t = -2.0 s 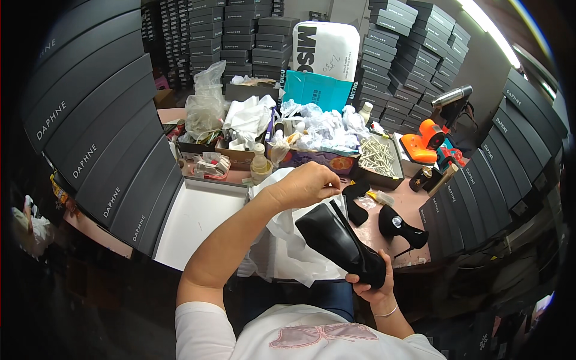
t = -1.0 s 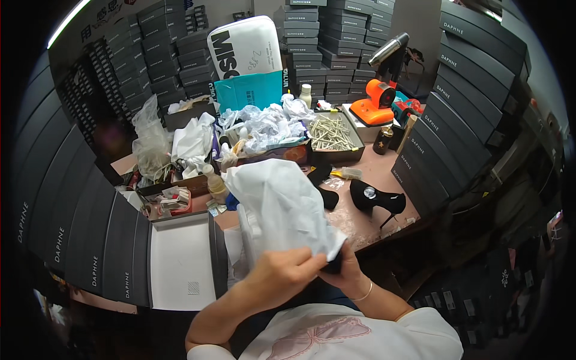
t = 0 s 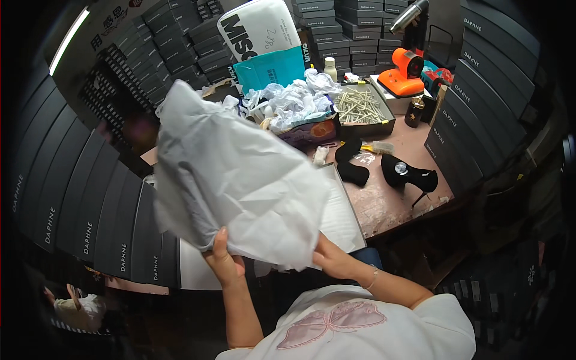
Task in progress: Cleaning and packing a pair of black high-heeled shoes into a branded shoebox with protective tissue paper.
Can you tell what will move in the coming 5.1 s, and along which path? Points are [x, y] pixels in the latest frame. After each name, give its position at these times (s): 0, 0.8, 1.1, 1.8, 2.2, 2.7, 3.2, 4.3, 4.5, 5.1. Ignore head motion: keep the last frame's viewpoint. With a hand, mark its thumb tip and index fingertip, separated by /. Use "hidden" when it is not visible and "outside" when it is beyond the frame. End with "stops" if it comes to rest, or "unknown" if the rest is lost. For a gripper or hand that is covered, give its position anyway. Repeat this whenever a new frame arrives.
white fabric dust bag: [239, 180] [398, 218] [407, 218] [340, 188] [376, 170] [299, 225] hidden hidden hidden hidden
black high-heeled shoe with sticker: [408, 175] [408, 175] [408, 175] [408, 175] [408, 175] [408, 175] [408, 175] [411, 177] [436, 175] [341, 236]
white fabric dust bag: hidden hidden hidden [296, 244] [319, 238] [207, 138] [276, 178] [312, 188] [317, 191] [314, 175]
white ribbed wrapping sheet: [338, 214] [338, 214] [313, 212] [391, 175] [356, 200] stops
left hand: [228, 230]/[219, 218] [303, 245]/[304, 220] [297, 248]/[304, 231] [399, 268]/[407, 257] [315, 243]/[313, 235] [217, 156]/[222, 148] [225, 158]/[226, 150] [277, 149]/[274, 154] [280, 211]/[269, 182] [293, 195]/[291, 188]
right hand: [305, 248]/[302, 222] [422, 228]/[400, 219] [428, 234]/[408, 223] [376, 191]/[358, 190] [400, 168]/[388, 166] [317, 239]/[316, 222] [317, 198]/[313, 195] [420, 190]/[417, 179] [451, 192]/[447, 182] [412, 239]/[377, 240]

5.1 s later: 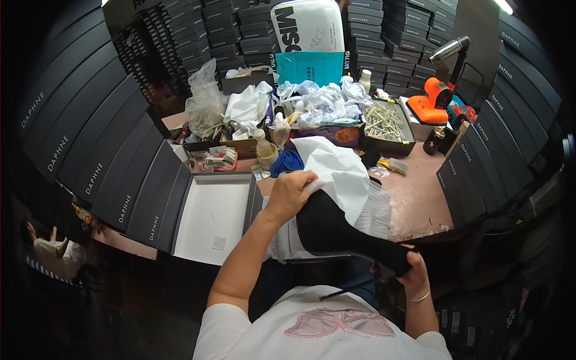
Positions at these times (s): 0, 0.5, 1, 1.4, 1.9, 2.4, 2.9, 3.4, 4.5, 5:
black high-heeled shoe with sticker: [347, 237] [345, 213] [347, 207] [356, 211] [389, 214] [408, 216] hidden hidden [453, 203] hidden
white fabric dust bag: [335, 173] [304, 170] [319, 193] [301, 186] [398, 208] [411, 207] [403, 209] [403, 209] [438, 179] [328, 205]
dark grey shoebox base: [311, 247] [311, 247] [311, 247] [311, 247] [311, 247] [311, 247] [320, 214] [325, 183] stops
white ribbed wrapping sheet: [373, 211] [373, 211] [373, 211] [373, 211] [373, 211] [373, 211] [373, 211] [265, 209] [343, 213] [362, 201]
left hand: [312, 187]/[312, 180] [305, 192]/[307, 183] [316, 164]/[315, 159] [350, 185]/[348, 179] [399, 288]/[406, 282] [302, 279]/[301, 288] [271, 256]/[275, 258] [294, 232]/[295, 229] [341, 200]/[342, 191] [314, 212]/[326, 205]
right hand: [415, 251]/[380, 246] [396, 212]/[370, 211] [399, 215]/[380, 208] [392, 214]/[374, 205] [388, 226]/[390, 212] [403, 226]/[408, 215] [313, 241]/[318, 212] [317, 243]/[320, 223] [443, 143]/[439, 138] [390, 204]/[378, 192]

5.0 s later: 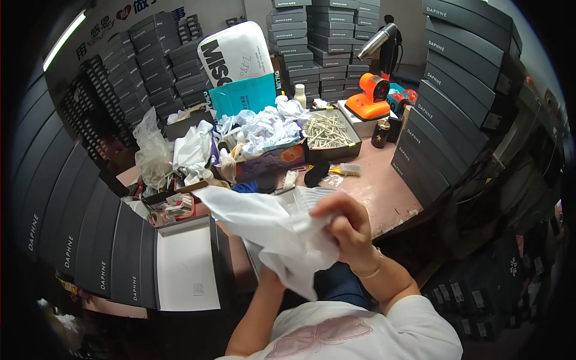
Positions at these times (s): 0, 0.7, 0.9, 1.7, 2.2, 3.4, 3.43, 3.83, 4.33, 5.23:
white fabric dust bag: [279, 232] [274, 272] [269, 263] [284, 224] [288, 227] hidden hidden hidden hidden hidden
dark grey shoebox base: [256, 256] [256, 256] [256, 256] [256, 256] [256, 256] [256, 256] [256, 256] [279, 257] stops
dark grey shoebox lid with logo: [189, 268] [189, 268] [189, 268] [189, 268] [189, 268] [271, 220] [281, 224] [279, 248] stops
left hand: [272, 240]/[284, 229] [230, 266]/[222, 248] [232, 246]/[215, 229] [290, 236]/[278, 227] [297, 255]/[290, 254] [231, 274]/[240, 262] [246, 270]/[253, 262] [242, 272]/[235, 265] [236, 283]/[231, 276] [238, 284]/[233, 278]
right hand: [332, 219]/[317, 211] [329, 302]/[308, 260] [311, 293]/[305, 252] [297, 237]/[302, 217] [325, 259]/[325, 257] [332, 222]/[325, 208] [331, 226]/[329, 213] [312, 255]/[313, 247] [309, 261]/[312, 254] [312, 263]/[318, 248]

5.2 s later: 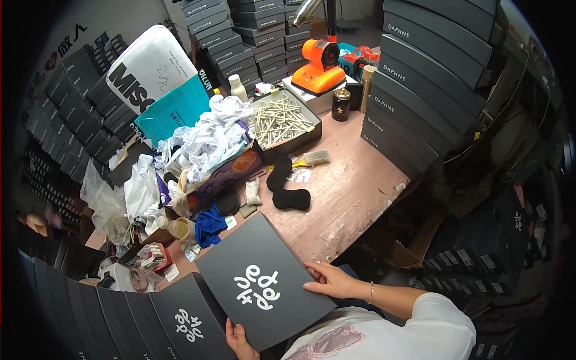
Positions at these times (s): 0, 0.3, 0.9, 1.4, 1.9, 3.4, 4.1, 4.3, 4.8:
dark grey shoebox base: [265, 290] [266, 288] [271, 288] [339, 243] [371, 186] [360, 192] stops
dark grey shoebox lid with logo: [263, 282] [265, 279] [267, 280] [342, 236] [377, 176] [363, 185] stops
dark grey shoebox base: hidden hidden hidden hidden hidden [284, 286] [250, 291] [263, 274] [240, 278]
dark grey shoebox lid with logo: [190, 322] [190, 322] [190, 322] [190, 322] [190, 322] [246, 251] [194, 305] [196, 317] [196, 317]
white ribbed wrapping sheet: hidden hidden hidden hidden hidden [269, 310] [221, 317] [240, 286] [187, 306]
left hand: [239, 324]/[232, 316] [243, 318]/[240, 311] [249, 310]/[248, 304] [312, 275]/[301, 258] [271, 303]/[261, 288] [215, 302]/[212, 290] [189, 341]/[177, 334] [246, 328]/[233, 316] [221, 286]/[203, 278]
right hand: [306, 288]/[307, 264] [306, 285]/[307, 263] [312, 281]/[308, 271] [388, 219]/[382, 215] [364, 216]/[357, 205] [312, 223]/[303, 222] [287, 290]/[274, 277] [300, 271]/[290, 263] [263, 307]/[244, 292]

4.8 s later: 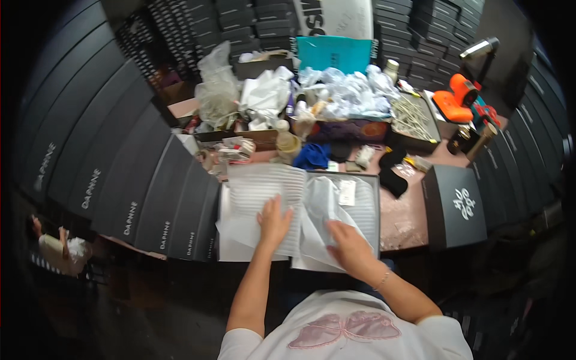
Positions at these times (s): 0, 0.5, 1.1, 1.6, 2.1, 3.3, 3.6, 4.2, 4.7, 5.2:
white ribbed wrapping sheet: [265, 202] [309, 198] stops
white fabric dust bag: [322, 216] [321, 218] [336, 213] [310, 231] [247, 214] [236, 198] stops
black suede high-heeled shoe: hidden hidden hidden [368, 203] [377, 213] [292, 228] [315, 235] [312, 257] [300, 252] [314, 260]
white tissue toe stuffing: hidden hidden hidden hidden hidden [300, 214] [316, 213] [320, 229] [324, 241] [334, 233]
white toe insert: hidden hidden hidden hidden hidden hidden hidden hidden [291, 238] [301, 245]
left hand: [293, 210]/[281, 193] [297, 229]/[290, 221] [311, 213]/[295, 197] [268, 233]/[284, 220] [188, 219]/[204, 207] [266, 218]/[308, 220] [283, 220]/[327, 220] [286, 248]/[315, 235] [272, 241]/[307, 237] [293, 250]/[318, 243]
right hand: [331, 246]/[330, 222] [339, 255]/[342, 225] [378, 252]/[353, 229] [317, 290]/[308, 282] [400, 206]/[384, 195] [387, 201]/[387, 195] [365, 179]/[362, 165] [306, 242]/[312, 237] [328, 231]/[332, 222] [314, 248]/[315, 246]

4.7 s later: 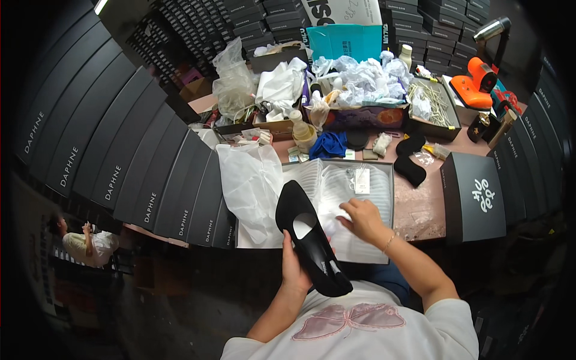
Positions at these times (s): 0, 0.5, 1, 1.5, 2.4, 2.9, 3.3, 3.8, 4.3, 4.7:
black suede high-heeled shoe: [310, 239] [323, 247] [308, 241] [311, 226] [321, 246] [331, 267] [333, 271] [333, 271] [304, 262] [296, 250]
white toe insert: [303, 226] [312, 233] [322, 241] [331, 205] [331, 205] [331, 205] [331, 205] [331, 205] [331, 205] [325, 200]
left hand: [283, 229]/[317, 225] [302, 237]/[328, 231] [286, 234]/[312, 227] [308, 251]/[317, 230] [277, 217]/[292, 208] [293, 240]/[301, 235] [299, 241]/[314, 238] [304, 246]/[314, 242] [271, 263]/[301, 251] [263, 235]/[303, 232]
right hand: [339, 219]/[343, 210] [324, 236]/[325, 233] [336, 261]/[340, 255] [331, 204]/[319, 194] [357, 268]/[346, 234] [327, 253]/[330, 252] [327, 257]/[329, 255] [335, 288]/[330, 274] [297, 285]/[309, 269] [328, 203]/[330, 196]

